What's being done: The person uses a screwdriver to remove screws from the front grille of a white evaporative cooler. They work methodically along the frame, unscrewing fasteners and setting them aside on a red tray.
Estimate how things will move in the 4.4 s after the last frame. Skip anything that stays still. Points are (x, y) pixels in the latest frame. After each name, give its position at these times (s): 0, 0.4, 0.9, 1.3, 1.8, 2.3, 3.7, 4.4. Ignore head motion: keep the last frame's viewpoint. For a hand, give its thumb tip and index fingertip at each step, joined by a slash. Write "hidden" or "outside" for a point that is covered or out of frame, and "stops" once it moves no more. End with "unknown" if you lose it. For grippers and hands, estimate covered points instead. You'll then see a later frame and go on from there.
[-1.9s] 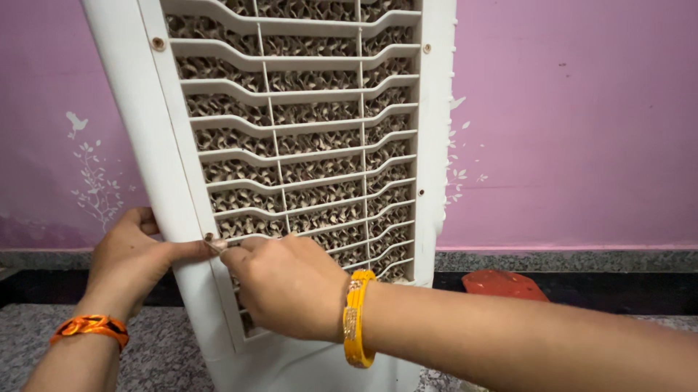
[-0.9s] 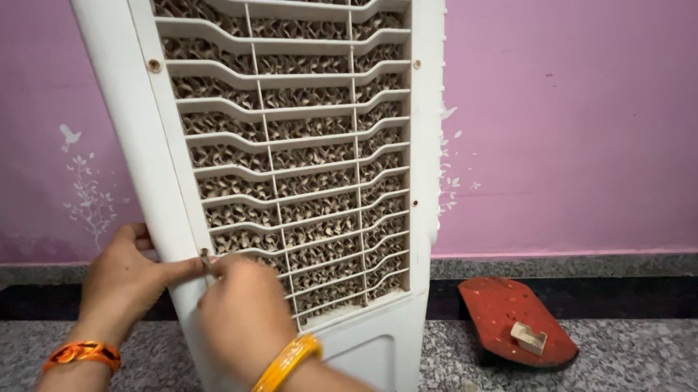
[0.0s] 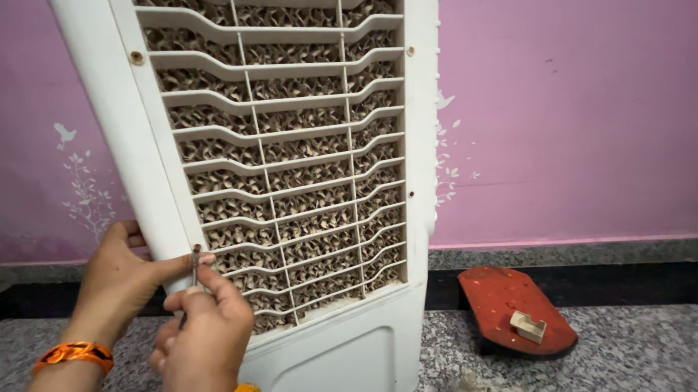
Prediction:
black-handled screwdriver: (193, 283) (207, 290) (206, 264) (208, 270) (208, 291) (232, 289) (220, 279) (230, 283)
left hand: (197, 260)/(148, 235) (182, 269)/(134, 241) (201, 261)/(223, 266) (208, 264)/(220, 269) (182, 259)/(190, 259) (207, 273)/(224, 272) (201, 271)/(220, 266) (207, 261)/(219, 266)
right hand: (196, 295)/(196, 268) (199, 303)/(214, 282) (199, 292)/(209, 279) (223, 325)/(234, 297) (205, 323)/(221, 309) (239, 311)/(260, 296) (243, 320)/(244, 296) (239, 309)/(246, 283)

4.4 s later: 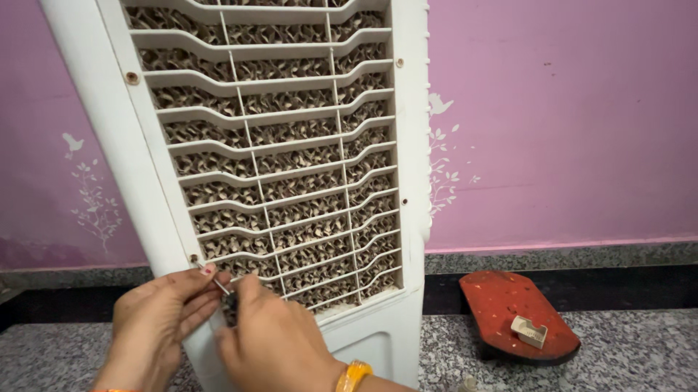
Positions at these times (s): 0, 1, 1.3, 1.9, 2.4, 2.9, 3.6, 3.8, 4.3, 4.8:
black-handled screwdriver: (225, 291) (214, 295) (222, 294) (213, 294) (207, 297) (227, 303) (209, 276) (212, 278) (213, 279) (205, 275)
left hand: (202, 269)/(214, 274) (201, 270)/(209, 271) (203, 270)/(210, 270) (200, 268)/(205, 269) (191, 263)/(197, 269) (208, 279)/(221, 277) (200, 277)/(215, 272) stops
right hand: (232, 316)/(240, 291) (218, 295)/(222, 289) (228, 308)/(234, 288) (216, 314)/(219, 294) (212, 291)/(210, 283) (229, 323)/(241, 294) (232, 320)/(229, 294) (236, 319)/(228, 296) (233, 318)/(221, 289) (213, 319)/(214, 283)

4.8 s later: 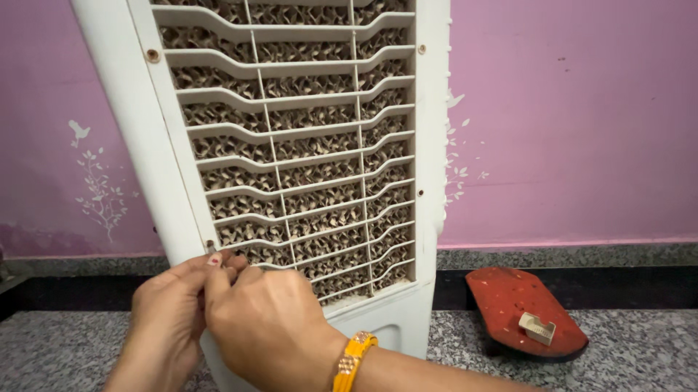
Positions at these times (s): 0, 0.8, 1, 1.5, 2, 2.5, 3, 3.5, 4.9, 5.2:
black-handled screwdriver: (220, 262) (221, 263) (232, 276) (228, 275) (226, 273) (223, 269) (220, 260) (201, 267) (527, 301) (522, 303)
left hand: (208, 262)/(229, 259) (213, 255)/(221, 258) (215, 257)/(227, 257) (218, 256)/(228, 257) (221, 260)/(228, 261) (217, 277)/(147, 232) (227, 259)/(185, 227) (226, 267)/(183, 234) (514, 311)/(513, 309) (503, 320)/(500, 313)
right hand: (230, 306)/(230, 270) (239, 297)/(239, 268) (231, 283)/(228, 273) (235, 295)/(231, 272) (230, 324)/(235, 279) (233, 288)/(234, 278) (232, 285)/(222, 268) (204, 269)/(206, 264) (529, 308)/(525, 305) (522, 313)/(521, 308)

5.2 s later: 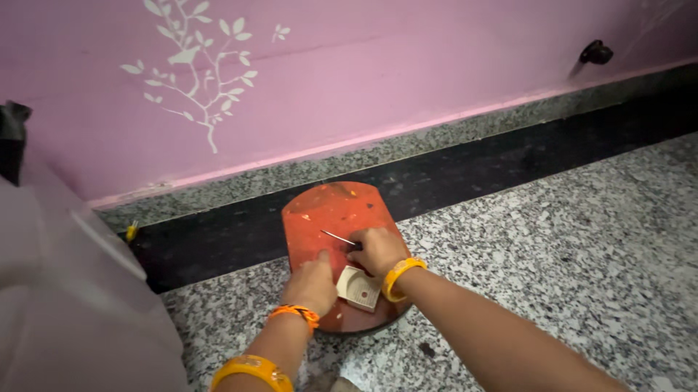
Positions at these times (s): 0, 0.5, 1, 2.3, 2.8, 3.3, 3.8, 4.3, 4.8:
black-handled screwdriver: (351, 243) (359, 170) hidden hidden hidden hidden hidden hidden hidden
left hand: (323, 281)/(323, 264) (321, 225)/(306, 178) unknown
right hand: (351, 258)/(350, 249) (340, 187)/(347, 195) unknown

